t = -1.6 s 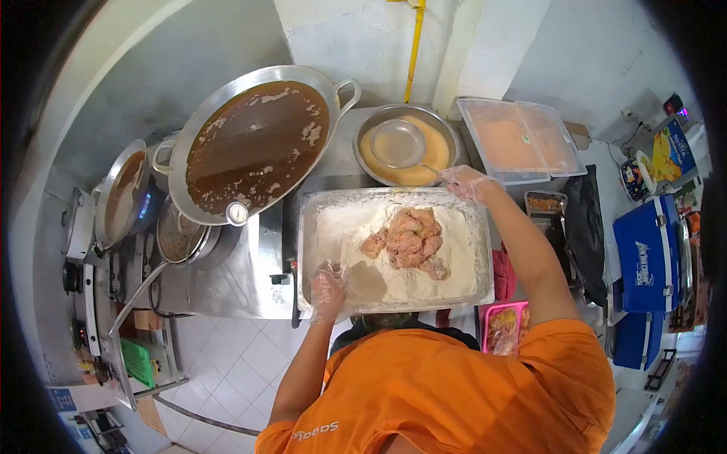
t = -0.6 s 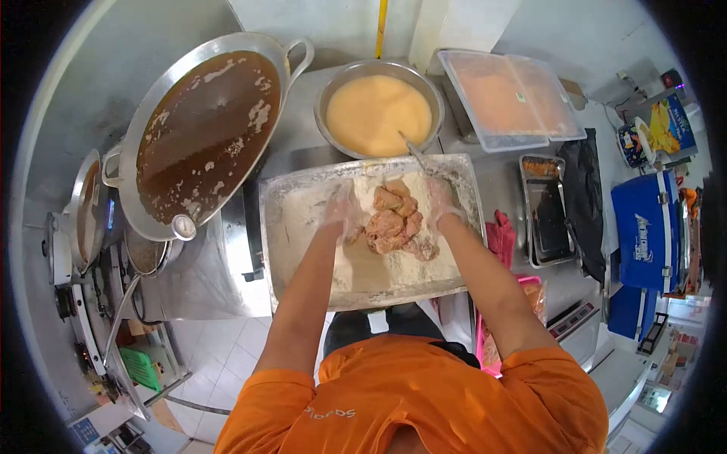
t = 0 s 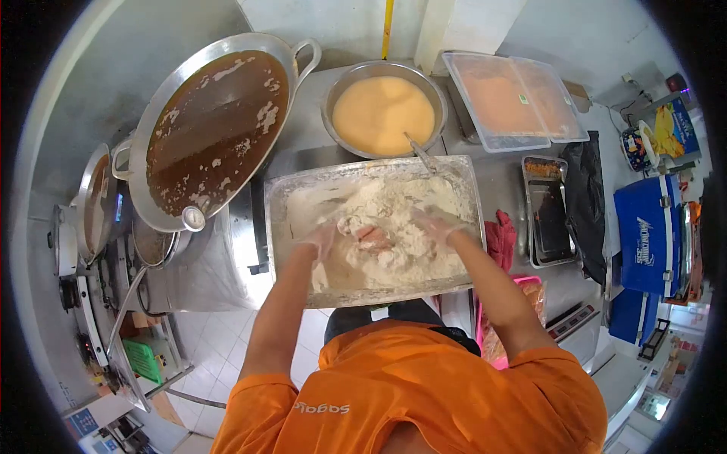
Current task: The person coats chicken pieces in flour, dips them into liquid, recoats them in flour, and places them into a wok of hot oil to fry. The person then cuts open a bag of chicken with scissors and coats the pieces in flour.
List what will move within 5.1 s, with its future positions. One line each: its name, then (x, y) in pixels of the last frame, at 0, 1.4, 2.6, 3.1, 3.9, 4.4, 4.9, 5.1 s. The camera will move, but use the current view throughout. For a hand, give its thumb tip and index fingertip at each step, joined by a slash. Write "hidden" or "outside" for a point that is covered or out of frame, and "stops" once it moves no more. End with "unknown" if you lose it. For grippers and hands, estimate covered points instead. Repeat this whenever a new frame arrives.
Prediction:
left hand: (337, 221)/(338, 216) (338, 221)/(359, 229) (347, 214)/(354, 207) (337, 214)/(343, 195) (358, 225)/(341, 220) (346, 231)/(337, 217) (365, 247)/(362, 233) (332, 223)/(329, 213)
right hand: (425, 240)/(412, 214) (394, 210)/(387, 229) (372, 205)/(387, 194) (370, 188)/(369, 185) (394, 206)/(399, 184) (394, 224)/(391, 216) (383, 235)/(393, 198) (395, 205)/(398, 191)

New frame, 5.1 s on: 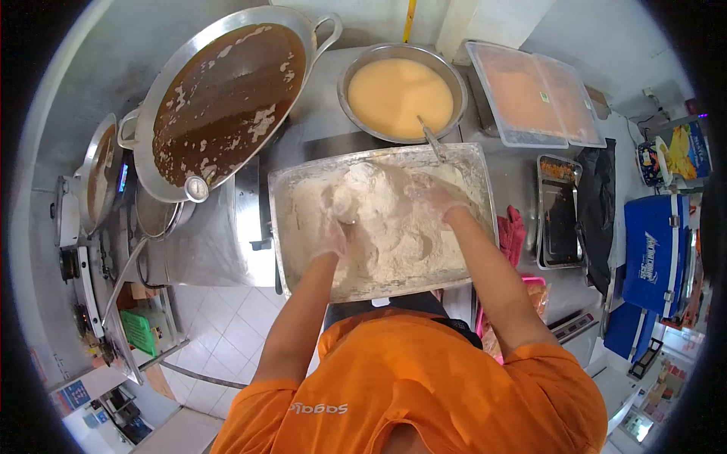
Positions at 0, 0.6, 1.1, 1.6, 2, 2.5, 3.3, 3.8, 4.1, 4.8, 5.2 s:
pile of chicken pieces: (381, 207) (380, 222) (378, 203) (382, 209) (381, 208) (396, 207) (393, 210) (389, 215) (389, 207) (381, 203) (395, 218)
left hand: (340, 203)/(337, 193) (357, 215)/(367, 222) (347, 203)/(345, 191) (358, 228)/(360, 210) (365, 222)/(357, 209) (387, 195)/(377, 184) (372, 217)/(362, 200) (356, 221)/(356, 209) (380, 219)/(373, 207) (370, 197)/(367, 181) (368, 200)/(369, 209)
right hand: (406, 190)/(410, 176) (394, 240)/(404, 231) (407, 187)/(416, 178) (416, 218)/(423, 217) (403, 196)/(417, 174) (408, 187)/(413, 178) (417, 192)/(419, 175) (427, 226)/(419, 208) (397, 221)/(405, 203) (401, 187)/(403, 179) (393, 217)/(392, 205)

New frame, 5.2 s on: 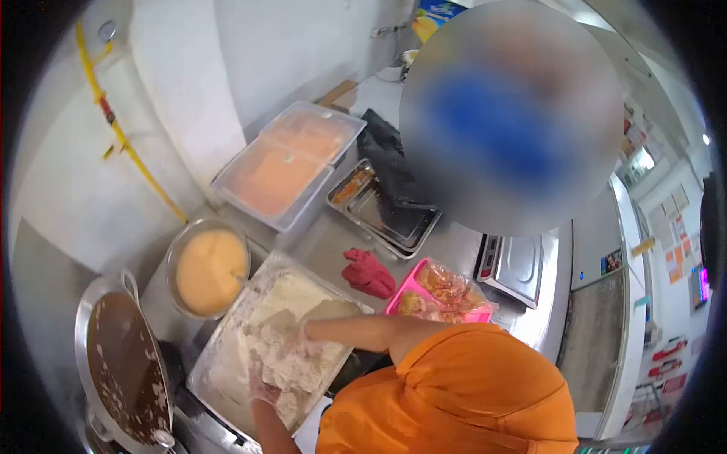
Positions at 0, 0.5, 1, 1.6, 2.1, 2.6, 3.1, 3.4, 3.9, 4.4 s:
pile of chicken pieces: (284, 352) (282, 353) (279, 362) (277, 357) (281, 366) (277, 361) (280, 367) (281, 368) (279, 359) (279, 366)
left hand: (254, 361)/(266, 363) (251, 355)/(251, 352) (259, 372)/(264, 370) (241, 365)/(243, 360) (261, 379)/(267, 375) (263, 374)/(246, 364) (269, 388)/(260, 382) (274, 372)/(268, 364) (271, 372)/(256, 358) (263, 372)/(261, 371)
right hand: (282, 353)/(276, 346) (270, 334)/(269, 323) (305, 364)/(295, 351) (253, 342)/(256, 316) (300, 364)/(292, 352) (267, 338)/(269, 321) (289, 344)/(289, 336) (288, 369)/(279, 362) (261, 344)/(262, 337) (292, 360)/(290, 349)

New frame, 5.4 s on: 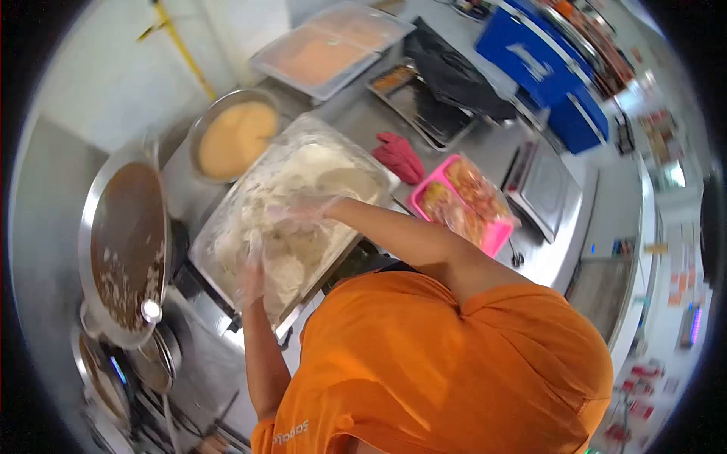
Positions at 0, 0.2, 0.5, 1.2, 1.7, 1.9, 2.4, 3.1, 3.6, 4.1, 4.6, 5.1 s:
rectangular metal flour tray: (290, 216) (290, 216) (290, 216) (288, 228) (292, 407) (280, 440) (225, 432) (174, 427) (164, 432) (164, 439) stops
small wire-handled mesh skimmer: hidden hidden hidden (145, 339) (145, 339) (145, 339) (145, 339) (145, 339) (132, 334) (97, 379) (91, 361) (113, 390)
pile of chicken pieces: (270, 227) (273, 225) (269, 237) (195, 388) stops
left hand: (263, 242)/(259, 236) (258, 238)/(261, 238) (277, 245)/(263, 236) (248, 301)/(243, 303) (286, 440)/(287, 438) outside outside (179, 432)/(177, 429) (174, 421)/(177, 419) (196, 432)/(192, 426) (191, 425)/(187, 426) (175, 449)/(181, 448)
right hand: (284, 213)/(282, 207) (277, 216)/(277, 208) (282, 219)/(290, 208) (356, 147)/(354, 149) (335, 307)/(331, 292) (291, 345)/(286, 333) (247, 349)/(246, 338) (211, 380)/(218, 373) (146, 384)/(146, 372) (150, 447)/(139, 432) (109, 404)/(109, 398) (121, 420)/(118, 413)

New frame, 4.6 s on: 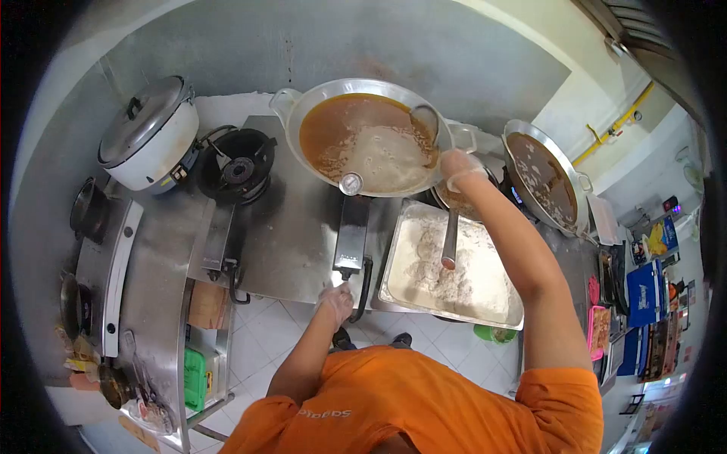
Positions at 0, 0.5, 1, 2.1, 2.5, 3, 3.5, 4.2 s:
small wire-handled mesh skimmer: (428, 129) (367, 157) (376, 127) (564, 192) (532, 182) (535, 155) (479, 194) (474, 193)
left hand: (328, 287)/(335, 283) (318, 282)/(327, 291) (394, 268)/(383, 267) (383, 285)/(372, 297) (368, 286)/(357, 295) (386, 285)/(375, 293) (440, 287)/(435, 275) (462, 279)/(447, 267)
right hand: (448, 166)/(449, 167) (392, 179)/(382, 171) (449, 183)/(437, 164) (583, 216)/(581, 215) (568, 209)/(561, 202) (585, 212)/(578, 198) (512, 236)/(508, 233) (463, 267)/(462, 254)

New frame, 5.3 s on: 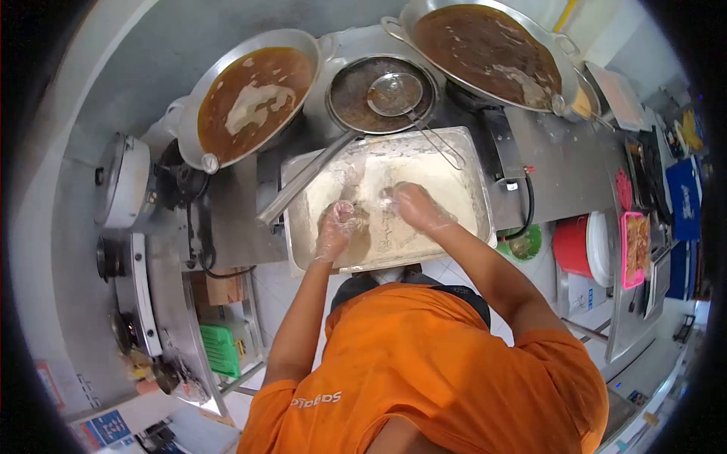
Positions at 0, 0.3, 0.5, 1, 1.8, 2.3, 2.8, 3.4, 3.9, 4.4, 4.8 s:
floured chicken piece: (390, 200) (414, 171) (351, 92) (294, 109) (280, 92) (280, 92) (280, 92) (280, 92) (280, 92) hidden hidden
floured chicken piece: hidden hidden hidden hidden (419, 214) (397, 205) (379, 132) (281, 116) (303, 89) hidden hidden
left hand: (355, 219)/(350, 211) (351, 238)/(346, 230) (353, 248)/(346, 233) (346, 235)/(341, 224) (346, 197)/(345, 193) (378, 206)/(367, 192) (333, 186)/(339, 185) (328, 188)/(334, 185) (337, 199)/(339, 200) (335, 208)/(335, 215) (354, 211)/(347, 206)
right hand: (392, 200)/(387, 193) (389, 165)/(380, 165) (295, 93)/(304, 95) (265, 103)/(270, 104) (402, 214)/(415, 200) (391, 196)/(388, 193) (356, 124)/(348, 112) (264, 98)/(269, 96) (387, 214)/(393, 210) (375, 225)/(372, 212) (359, 217)/(355, 198)

